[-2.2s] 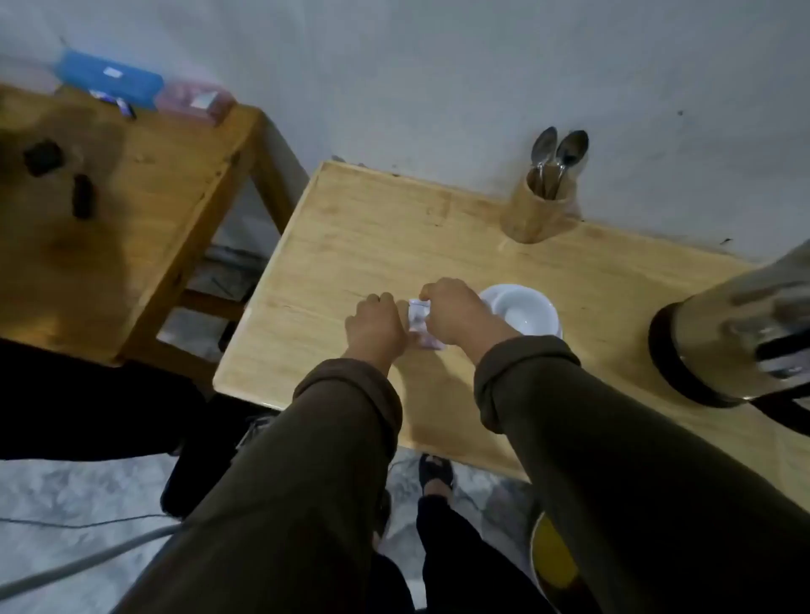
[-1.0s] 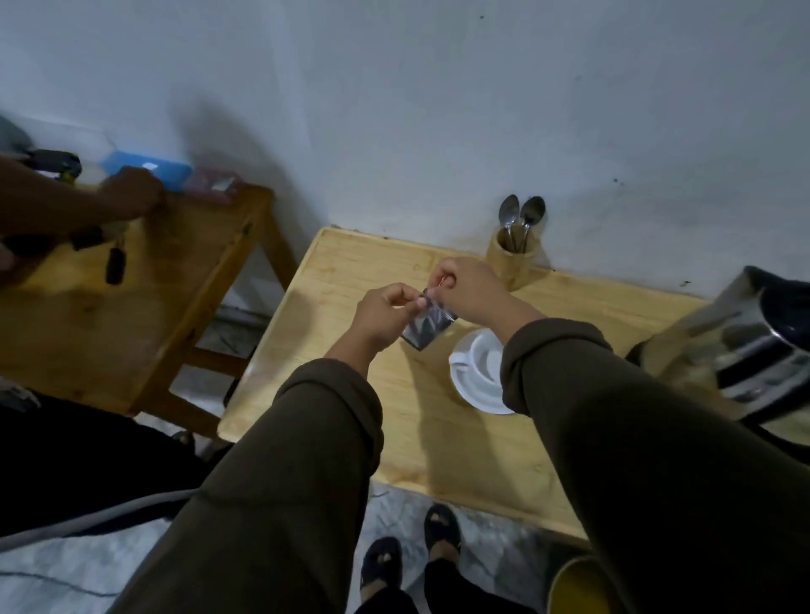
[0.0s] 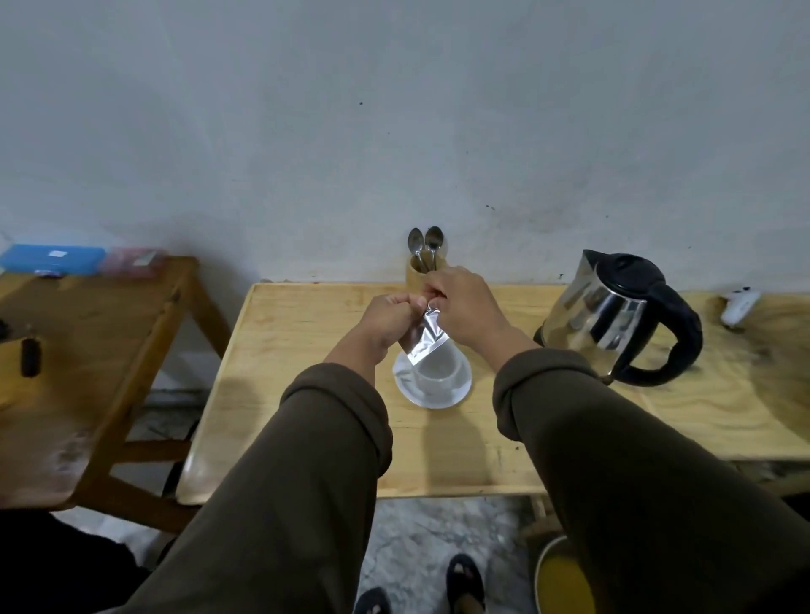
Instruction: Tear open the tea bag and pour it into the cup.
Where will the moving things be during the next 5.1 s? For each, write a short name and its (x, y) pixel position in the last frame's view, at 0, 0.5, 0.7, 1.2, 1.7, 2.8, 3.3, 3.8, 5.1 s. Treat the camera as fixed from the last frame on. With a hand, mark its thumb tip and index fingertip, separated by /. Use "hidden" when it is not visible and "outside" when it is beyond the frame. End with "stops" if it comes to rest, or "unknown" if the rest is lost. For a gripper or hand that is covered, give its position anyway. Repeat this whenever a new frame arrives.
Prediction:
silver foil tea sachet: (427, 337) (442, 324) (445, 317) (433, 318) (430, 305) (426, 314) (434, 337) (432, 352) (435, 341)
left hand: (419, 308)/(425, 316) (438, 294)/(446, 299) (443, 286)/(448, 292) (432, 291)/(448, 290) (419, 283)/(432, 282) (421, 288)/(432, 296) (425, 317)/(431, 329) (415, 351)/(411, 348) (418, 336)/(413, 341)
right hand: (445, 304)/(435, 305) (456, 288)/(450, 288) (453, 284)/(453, 284) (454, 293)/(439, 287) (439, 287)/(436, 289) (438, 300)/(438, 297) (450, 322)/(453, 323) (450, 347)/(446, 336) (448, 343)/(451, 345)

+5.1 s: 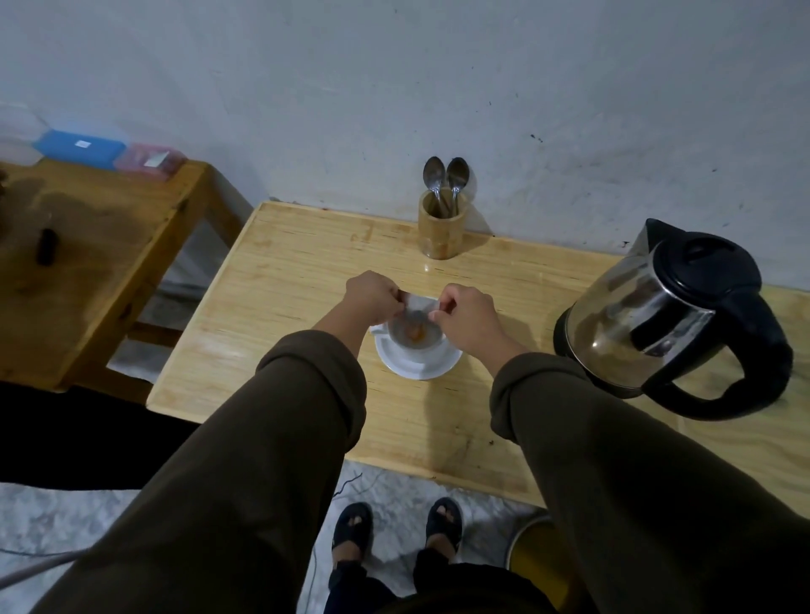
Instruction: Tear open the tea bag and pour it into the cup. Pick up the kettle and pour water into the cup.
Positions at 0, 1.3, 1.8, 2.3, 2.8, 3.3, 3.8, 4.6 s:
silver foil tea sachet: (419, 305) (421, 309) (423, 307) (383, 290) (332, 303) (336, 335) (337, 346) (334, 350)
left hand: (399, 297)/(396, 300) (404, 314)/(413, 314) (414, 313)/(413, 308) (356, 275)/(365, 287) (316, 310)/(313, 297) (319, 340)/(320, 326) (320, 350)/(322, 337) (472, 428)/(449, 416)
right hand: (433, 311)/(437, 314) (438, 310)/(433, 316) (435, 312)/(433, 319) (398, 290)/(393, 292) (357, 314)/(341, 289) (344, 357)/(341, 361) (333, 365)/(345, 358) (611, 330)/(604, 312)

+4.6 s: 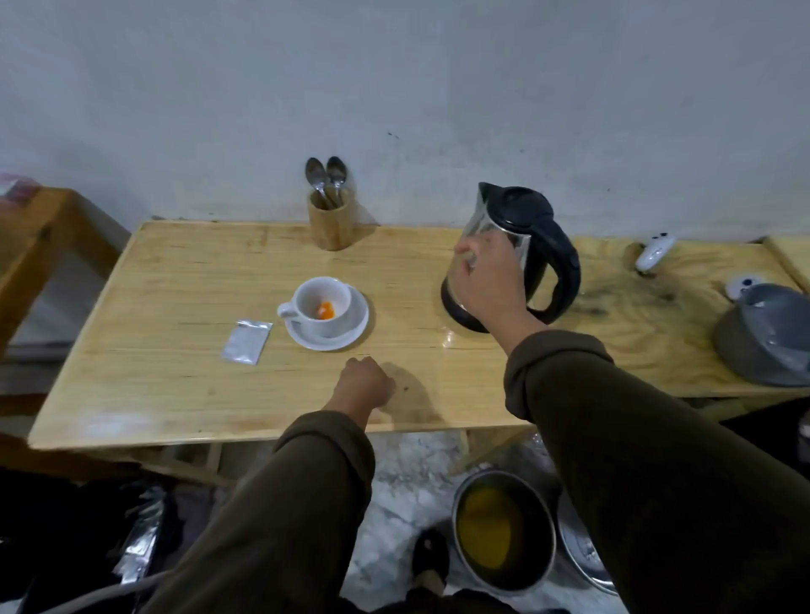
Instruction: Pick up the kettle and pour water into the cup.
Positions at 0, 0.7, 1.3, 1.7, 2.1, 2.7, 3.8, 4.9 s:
steel electric kettle with black handle: (510, 253) (493, 260) (493, 258) (474, 261) (443, 278) (422, 283) stops
left hand: (386, 376)/(366, 376) (416, 378)/(389, 372) (336, 340)/(291, 323) (342, 321)/(289, 306) (342, 314)/(289, 301) (339, 316)/(289, 302) stops
right hand: (463, 254)/(458, 246) (548, 271)/(552, 263) (544, 274)/(541, 252) (534, 262)/(525, 240) (500, 260)/(486, 238) (467, 241)/(454, 232) (443, 234)/(438, 227) (450, 236)/(446, 230)

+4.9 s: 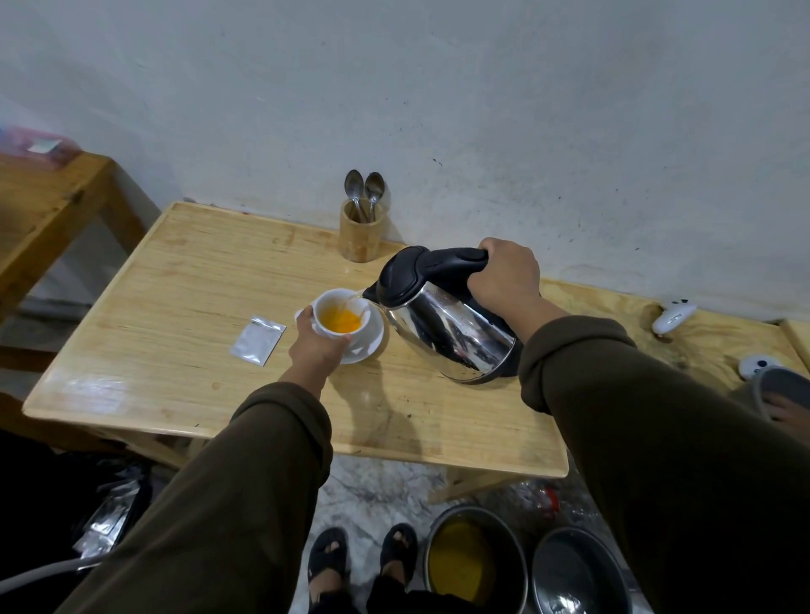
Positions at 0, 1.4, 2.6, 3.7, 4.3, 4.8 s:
steel electric kettle with black handle: (443, 315) (447, 317) (445, 315) (541, 304) (533, 298) (526, 301)
left hand: (353, 334)/(311, 309) (352, 334)/(311, 309) (351, 334)/(296, 308) (441, 412)/(403, 375) (425, 407)/(402, 371) (425, 408)/(401, 371)
right hand: (485, 275)/(482, 268) (486, 277)/(482, 272) (514, 296)/(500, 276) (604, 337)/(608, 315) (598, 334)/(602, 312) (600, 331)/(601, 308)

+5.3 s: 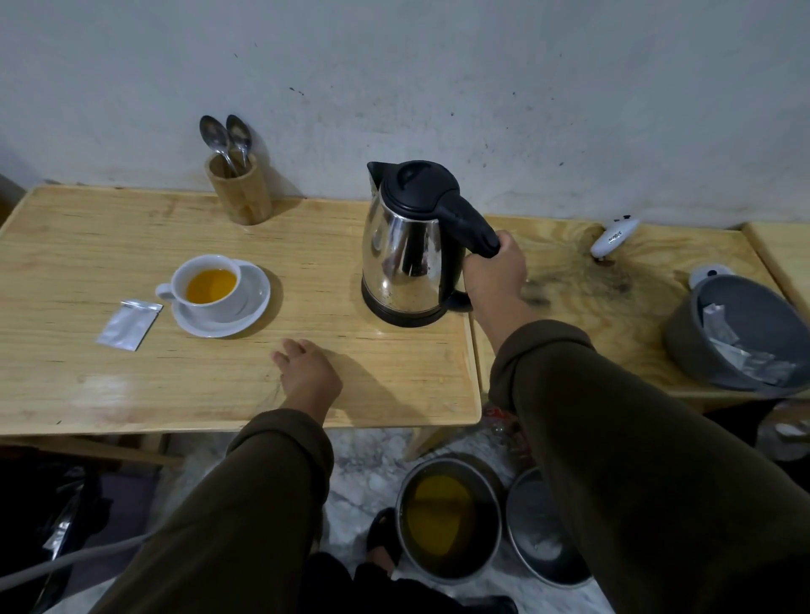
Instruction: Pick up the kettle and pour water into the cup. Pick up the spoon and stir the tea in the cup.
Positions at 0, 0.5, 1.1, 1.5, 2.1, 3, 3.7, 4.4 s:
metal spoon: (225, 154) (225, 154) (225, 154) (225, 154) (224, 154) (229, 157) (204, 175) (216, 262)
left hand: (323, 374)/(297, 338) (303, 366)/(277, 341) (212, 329)/(165, 295) (208, 324)/(172, 271) (164, 291)/(175, 274) (169, 293)/(181, 281) (169, 296)/(186, 286) (166, 291)/(176, 286)
right hand: (473, 266)/(471, 245) (443, 266)/(498, 231) (267, 250)/(263, 249) (234, 190)/(224, 192) (207, 157)/(214, 163) (225, 148)/(237, 151) (184, 160)/(188, 150) (195, 241)/(190, 265)

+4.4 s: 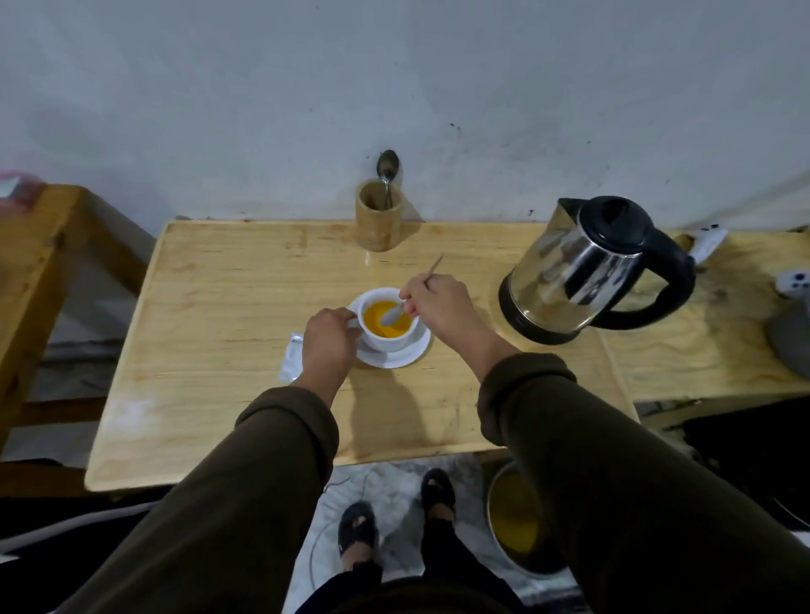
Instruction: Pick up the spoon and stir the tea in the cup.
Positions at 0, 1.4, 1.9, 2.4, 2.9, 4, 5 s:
metal spoon: (409, 296) (388, 294) (397, 291) (399, 296) (393, 301) (396, 296) (400, 303)
right hand: (412, 280)/(401, 303) (386, 281)/(384, 294) (396, 278)/(397, 289) (395, 281)/(401, 293) (389, 284)/(396, 299) (395, 287)/(391, 293) (396, 288)/(402, 303)

